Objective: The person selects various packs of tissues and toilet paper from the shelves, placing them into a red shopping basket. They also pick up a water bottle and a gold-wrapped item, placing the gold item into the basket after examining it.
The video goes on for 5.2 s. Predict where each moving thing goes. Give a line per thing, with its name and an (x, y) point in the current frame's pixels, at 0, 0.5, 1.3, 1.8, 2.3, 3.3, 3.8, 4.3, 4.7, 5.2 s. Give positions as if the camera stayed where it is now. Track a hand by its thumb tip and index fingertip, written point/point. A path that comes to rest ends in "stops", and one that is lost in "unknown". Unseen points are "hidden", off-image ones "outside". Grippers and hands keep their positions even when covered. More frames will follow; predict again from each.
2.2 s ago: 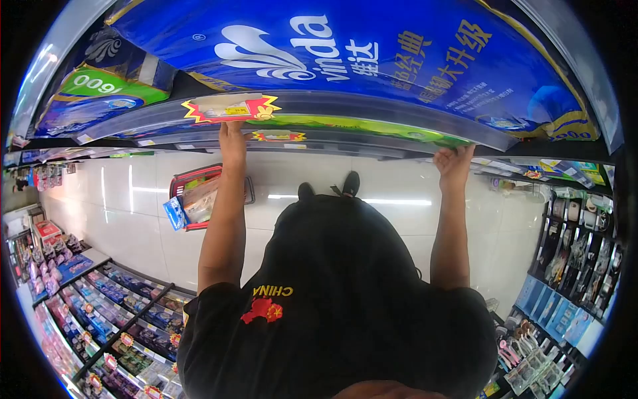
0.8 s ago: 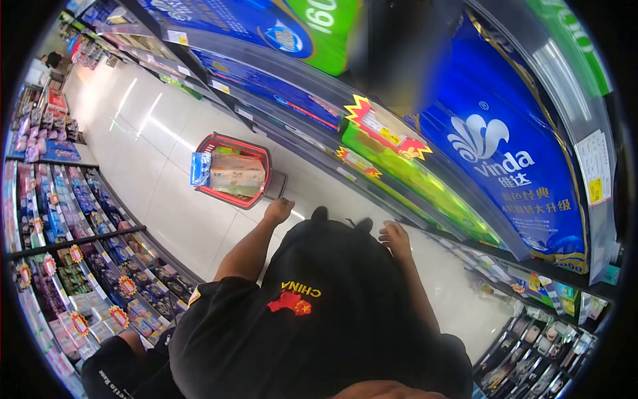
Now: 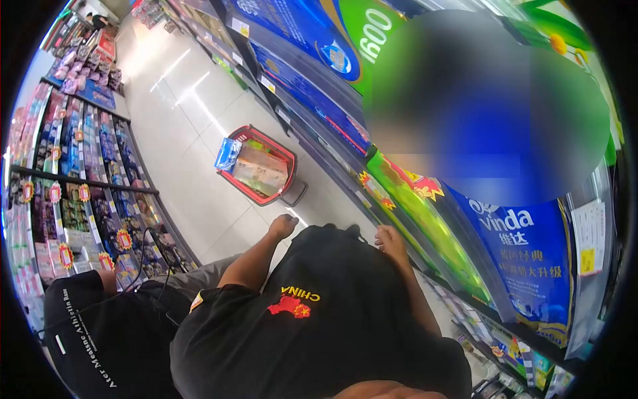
left hand: (297, 219)/(292, 221) (289, 213)/(286, 216) (233, 187)/(233, 193) (241, 192)/(240, 198) (216, 180)/(217, 185) (184, 158)/(186, 163) (176, 152)/(179, 158) (168, 136)/(170, 141) (165, 142)/(168, 145) (155, 140)/(157, 145)
right hand: (381, 230)/(378, 229) (361, 211)/(359, 207) (292, 174)/(295, 174) (319, 185)/(321, 189) (315, 180)/(319, 184) (245, 158)/(250, 164) (241, 135)/(244, 140) (221, 137)/(224, 143) (201, 138)/(206, 144) (207, 128)/(213, 133)

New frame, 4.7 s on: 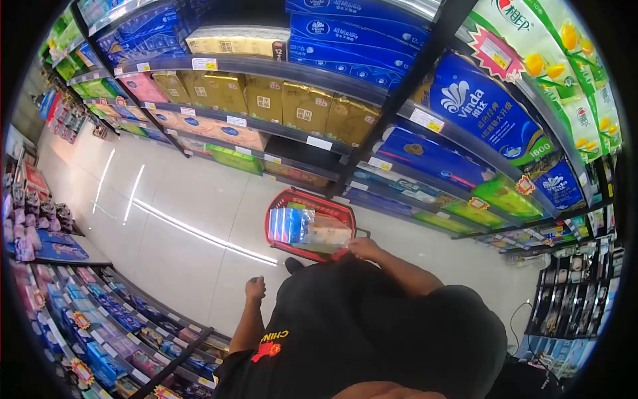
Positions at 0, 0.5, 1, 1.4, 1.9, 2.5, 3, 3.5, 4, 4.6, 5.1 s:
left hand: (262, 277)/(264, 279) (251, 283)/(255, 287) (240, 246)/(243, 251) (224, 228)/(227, 235) (175, 249)/(179, 254) (165, 250)/(169, 256) (153, 206)/(157, 212) (142, 190)/(146, 197) (119, 187)/(122, 192) (116, 206)/(121, 212) (113, 193)/(117, 198)
right hand: (347, 247)/(351, 250) (333, 235)/(337, 236) (305, 191)/(306, 193) (296, 177)/(299, 181) (224, 203)/(228, 207) (220, 193)/(227, 196) (196, 147)/(199, 150) (198, 148)/(203, 151) (154, 152)/(158, 156) (144, 156)/(149, 159) (144, 157)/(149, 160)

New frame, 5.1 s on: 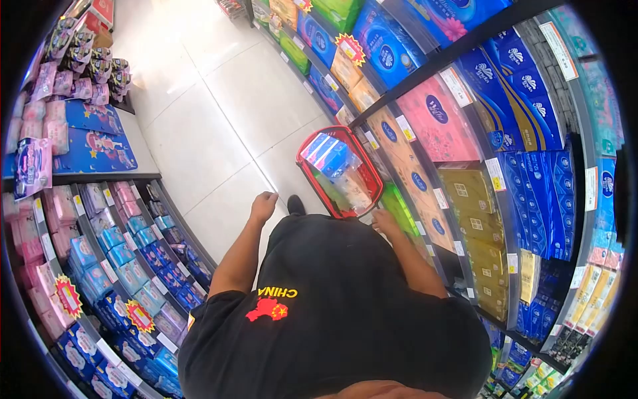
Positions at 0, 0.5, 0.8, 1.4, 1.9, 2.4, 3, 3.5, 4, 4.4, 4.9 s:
blue Vinda tissue pack: (329, 156) (329, 156) (329, 156) (329, 154) (325, 152) (306, 117) outside outside outside outside outside
left hand: (275, 195)/(273, 198) (256, 224)/(256, 228) (264, 226)/(265, 230) (233, 194)/(230, 198) (207, 152)/(207, 158) (258, 114)/(256, 119) outside outside outside outside outside
right hand: (372, 211)/(371, 215) (359, 208)/(359, 212) (353, 188)/(353, 191) (354, 165)/(355, 166) (339, 157)/(338, 160) (322, 115)/(315, 121) (317, 5)/(310, 5) outside outside (335, 42)/(344, 40) (304, 180)/(299, 184)

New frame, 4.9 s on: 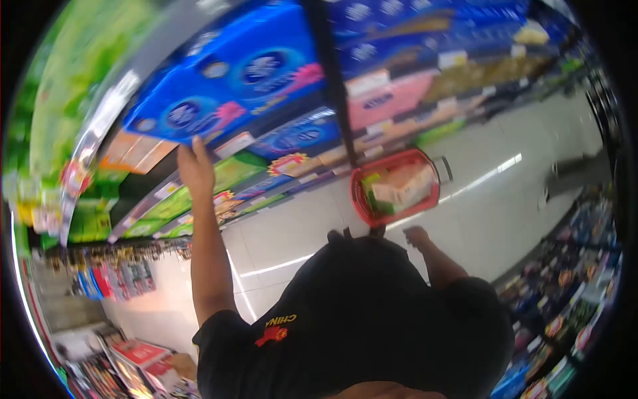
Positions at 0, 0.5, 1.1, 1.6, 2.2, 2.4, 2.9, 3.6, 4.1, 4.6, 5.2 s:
red shopping basket: (395, 187) (395, 187) (395, 187) (395, 187) (402, 180) (407, 174) (394, 186) (354, 226) (324, 218) (317, 211) (280, 224)
blue Vinda tissue pack: (184, 110) (203, 86) stops
left hand: (197, 138)/(195, 144) (217, 142)/(205, 151) (211, 146)/(198, 151) (197, 148)/(182, 154) (197, 151)/(179, 158) (204, 147)/(193, 157) (210, 164)/(193, 156) (269, 332)/(277, 336) (252, 296)/(259, 298) (196, 267)/(202, 268) (109, 211)/(110, 208)
right hand: (403, 232)/(405, 236) (397, 219)/(396, 221) (411, 207)/(410, 208) (432, 197)/(435, 200) (441, 191)/(438, 197) (441, 182)/(440, 189) (407, 193)/(409, 203) (341, 244)/(344, 245) (297, 242)/(301, 241) (293, 231)/(294, 228) (266, 260)/(268, 249)

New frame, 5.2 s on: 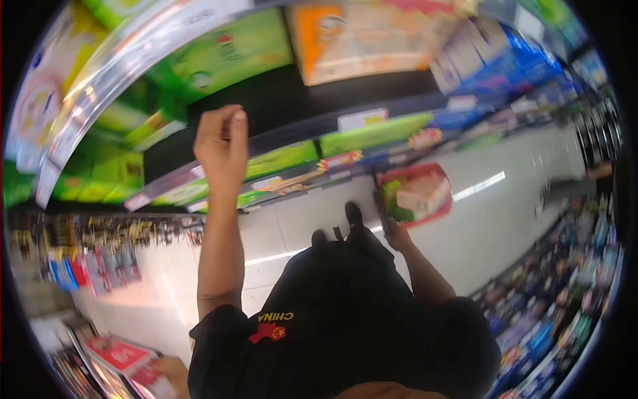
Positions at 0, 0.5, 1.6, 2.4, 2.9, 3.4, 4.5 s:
red shopping basket: (414, 195) (404, 208) (394, 203) stops
orange and beige tissue pack: (423, 195) (423, 195) (423, 195) (419, 196) (414, 209) (416, 207) (388, 80)
left hand: (242, 113)/(239, 111) (282, 101)/(272, 104) (254, 94)/(250, 107) (250, 97)/(249, 109) (278, 94)/(274, 105) (258, 116)/(258, 121) (283, 200)/(267, 171)
right hand: (385, 235)/(387, 223) (360, 253)/(360, 246) (416, 230)/(415, 226) (421, 206)/(419, 205) (409, 221)/(405, 226) (458, 249)/(451, 249) (461, 108)/(436, 83)

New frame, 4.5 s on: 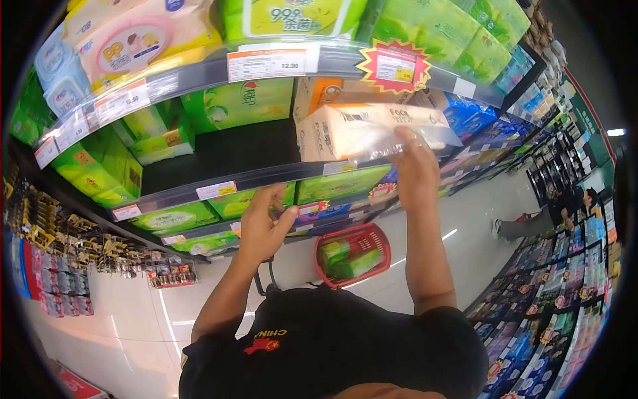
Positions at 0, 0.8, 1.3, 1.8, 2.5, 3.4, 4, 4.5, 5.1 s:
long green tissue pack: (360, 264) (360, 264) (360, 264) (360, 264) (360, 264) (360, 264) (362, 262) (361, 263) (338, 252)
left hand: (294, 210)/(283, 187) (331, 138)/(309, 119) (335, 138)/(314, 121) (328, 147)/(312, 126) (307, 152)/(287, 155) (241, 136)/(223, 137) (282, 133)/(257, 123) (294, 151)/(270, 156) (308, 172)/(299, 167)
right hand: (414, 143)/(400, 131) (403, 150)/(412, 125) (385, 162)/(398, 139) (344, 295)/(346, 298) (345, 283)/(342, 285) (369, 268)/(367, 268) (372, 257)/(370, 258) (367, 261)/(363, 263) (357, 261)/(342, 261)

